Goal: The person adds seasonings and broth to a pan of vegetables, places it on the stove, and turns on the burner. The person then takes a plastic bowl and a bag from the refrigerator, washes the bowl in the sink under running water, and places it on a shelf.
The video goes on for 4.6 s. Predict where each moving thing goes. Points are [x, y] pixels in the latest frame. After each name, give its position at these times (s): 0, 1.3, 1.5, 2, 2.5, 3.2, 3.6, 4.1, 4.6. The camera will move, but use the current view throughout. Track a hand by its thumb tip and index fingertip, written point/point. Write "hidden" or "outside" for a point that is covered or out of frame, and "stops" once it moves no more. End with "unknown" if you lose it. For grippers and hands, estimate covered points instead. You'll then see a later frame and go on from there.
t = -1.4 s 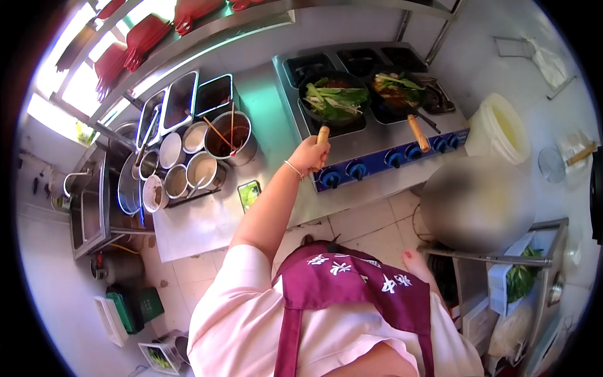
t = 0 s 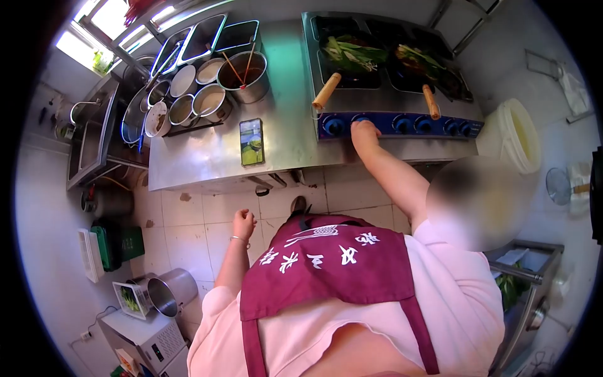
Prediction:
smartphone: [252, 142] [252, 142] [252, 142] [265, 149] [271, 142] [415, 223] [463, 310] [497, 329] [522, 332]
left hand: [251, 213]/[248, 210] [248, 205]/[246, 203] [238, 177]/[238, 172] [248, 153]/[251, 150] [261, 133]/[271, 136] [425, 223]/[426, 234] [475, 315]/[470, 321] [506, 329]/[503, 334] [529, 334]/[526, 336]
right hand: [362, 129]/[365, 124] [384, 225]/[384, 227] [375, 202]/[373, 201] [270, 147]/[277, 146] [280, 142]/[277, 145] [408, 313]/[403, 308] [402, 360]/[401, 354] [438, 369]/[436, 364] outside

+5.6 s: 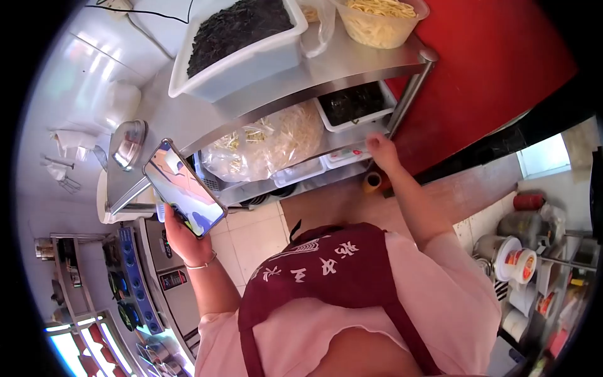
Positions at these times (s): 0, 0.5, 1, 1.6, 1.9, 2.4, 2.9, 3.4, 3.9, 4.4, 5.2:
smartphone: [185, 188] [193, 209] [192, 205] [196, 205] [193, 207] [193, 213] [193, 206] [194, 196] [174, 172] [240, 159] [451, 225]
glass refrigerator door: [495, 146] [495, 146] [495, 146] [495, 146] [495, 146] [495, 146] [495, 146] [495, 146] [495, 146] [495, 146] [552, 96]
left hand: [167, 208]/[176, 191] [177, 227]/[185, 212] [177, 221]/[184, 205] [179, 218]/[188, 205] [177, 220]/[186, 207] [178, 227]/[186, 212] [178, 220]/[186, 206] [178, 211]/[188, 196] [152, 195]/[162, 181] [214, 167]/[232, 154] [438, 246]/[449, 222]
right hand: [368, 142]/[370, 136] [364, 119]/[363, 118] [362, 126]/[362, 122] [360, 115]/[360, 114] [374, 127]/[371, 120] [369, 126]/[365, 119] [369, 123]/[365, 117] [371, 127]/[365, 119] [373, 149]/[372, 135] [457, 161]/[461, 157] [484, 166]/[483, 155]

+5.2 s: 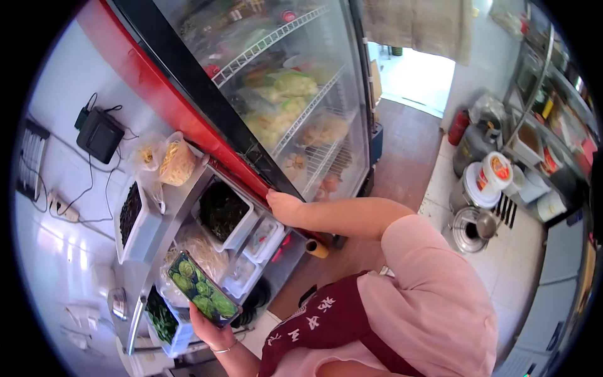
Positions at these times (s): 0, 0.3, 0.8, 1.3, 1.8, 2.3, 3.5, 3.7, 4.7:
smartphone: [203, 289] [226, 293] [234, 279] [254, 251] [280, 245] [283, 251] hidden hidden hidden
glass refrigerator door: [283, 94] [280, 100] [289, 114] [348, 145] [406, 135] [435, 125] [442, 103] stops
left hand: [192, 304]/[199, 289] [213, 307]/[217, 291] [218, 290]/[223, 277] [238, 260]/[253, 243] [259, 250]/[285, 228] [262, 255]/[286, 236] [300, 266]/[308, 268] [303, 270]/[310, 272] [314, 261]/[320, 262]
right hand: [282, 213]/[279, 206] [286, 215]/[282, 206] [298, 223]/[295, 215] [383, 235]/[383, 218] [397, 247]/[402, 225] [408, 242]/[418, 221] [407, 286]/[405, 275] [431, 291]/[434, 282] [435, 281]/[438, 277]

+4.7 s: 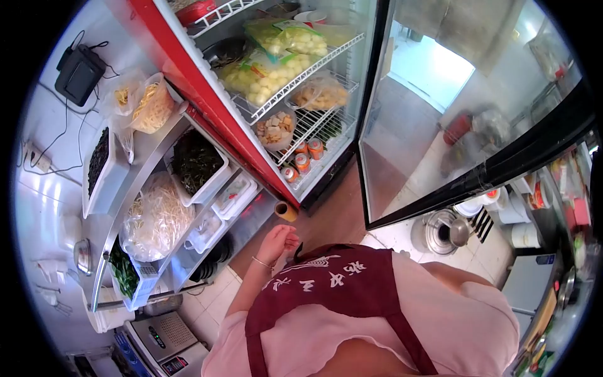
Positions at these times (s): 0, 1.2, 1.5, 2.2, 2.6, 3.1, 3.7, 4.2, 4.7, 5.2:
clear plastic bowl: [341, 32] [341, 32] [341, 32] [335, 27] [336, 29] [345, 27] [353, 52] [335, 129] [321, 157] [314, 159]
green zip bag of quail eggs: [290, 39] [290, 39] [290, 39] [290, 39] [290, 39] [290, 39] [290, 39] [290, 39] [290, 39] [276, 39]
left hand: [287, 228]/[293, 231] [273, 179]/[278, 184] [267, 169]/[273, 174] [264, 145]/[272, 147] [273, 141]/[281, 144] [276, 142]/[283, 144] [297, 97]/[303, 93] [295, 118]/[304, 111] [280, 147]/[290, 143] [276, 144]/[285, 140]
right hand: [405, 272]/[408, 268] [384, 246]/[387, 250] [338, 111]/[341, 116] [342, 10]/[342, 10] [343, 11]/[345, 12] [355, 12]/[356, 13] [364, 39]/[365, 35] [345, 109]/[346, 99] [295, 46]/[296, 23] [273, 35]/[268, 18]

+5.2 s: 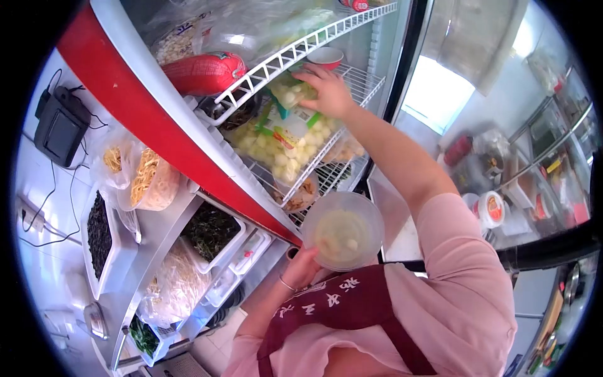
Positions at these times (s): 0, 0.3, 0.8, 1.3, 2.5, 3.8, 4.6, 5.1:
clear plastic bowl: [342, 232] [343, 224] [339, 221] [337, 222] [326, 297] hidden [456, 349] hidden
green zip bag of quail eggs: [295, 92] [314, 80] [338, 67] [345, 70] [404, 280] [435, 301] [476, 373] outside
left hand: [318, 246]/[322, 233] [319, 238]/[324, 225] [316, 235]/[324, 224] [314, 236]/[324, 224] [310, 335]/[322, 307] unknown
right hand: [303, 100]/[297, 75] [317, 72]/[312, 65] [366, 35]/[355, 32] [381, 39]/[369, 34] [452, 291]/[442, 289] [464, 320]/[460, 314] outside unknown

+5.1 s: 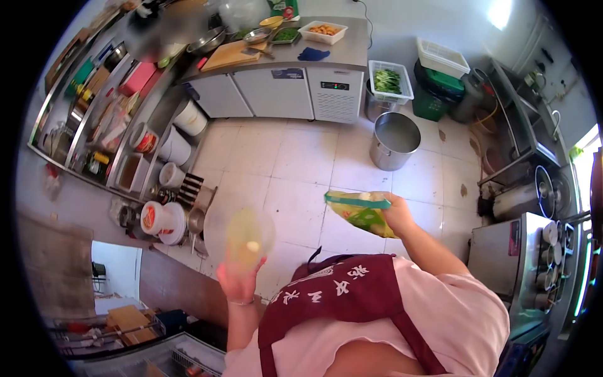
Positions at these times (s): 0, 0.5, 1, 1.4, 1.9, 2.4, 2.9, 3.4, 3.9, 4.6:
clear plastic bowl: [239, 233] [288, 85] [303, 39] [326, 27] [409, 35] [486, 56] [483, 51] [470, 35] [458, 34] [445, 44]
green zip bag of quail eggs: [363, 212] [367, 104] [357, 32] [380, 16] [457, 76] [514, 114] [514, 97] [502, 61] [484, 34] [461, 40]
left hand: [220, 260]/[234, 237] [267, 92]/[276, 88] [287, 40]/[292, 42] [321, 27]/[321, 29] [398, 29]/[402, 34] [479, 50]/[483, 56] [479, 49]/[480, 52] [467, 33]/[468, 36] [456, 32]/[455, 33] [441, 41]/[440, 43]
right hand: [372, 201]/[368, 202] [378, 94]/[376, 97] [363, 28]/[363, 28] [389, 17]/[388, 17] [466, 77]/[465, 78] [521, 118]/[519, 118] [521, 99]/[520, 100] [508, 62]/[507, 62] [488, 33]/[486, 33] [466, 41]/[465, 42]

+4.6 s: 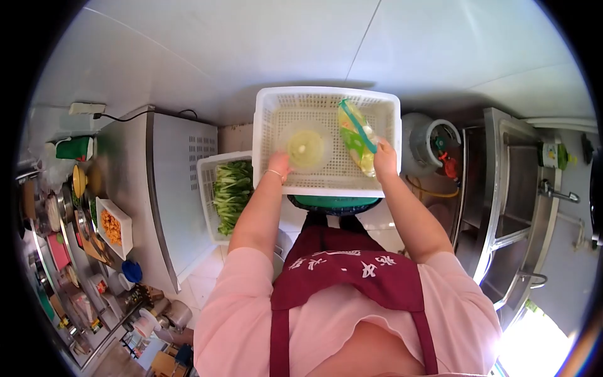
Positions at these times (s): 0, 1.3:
left hand: [287, 151]/[289, 148] [269, 147]/[258, 146]
right hand: [376, 142]/[372, 137] [395, 148]/[406, 146]

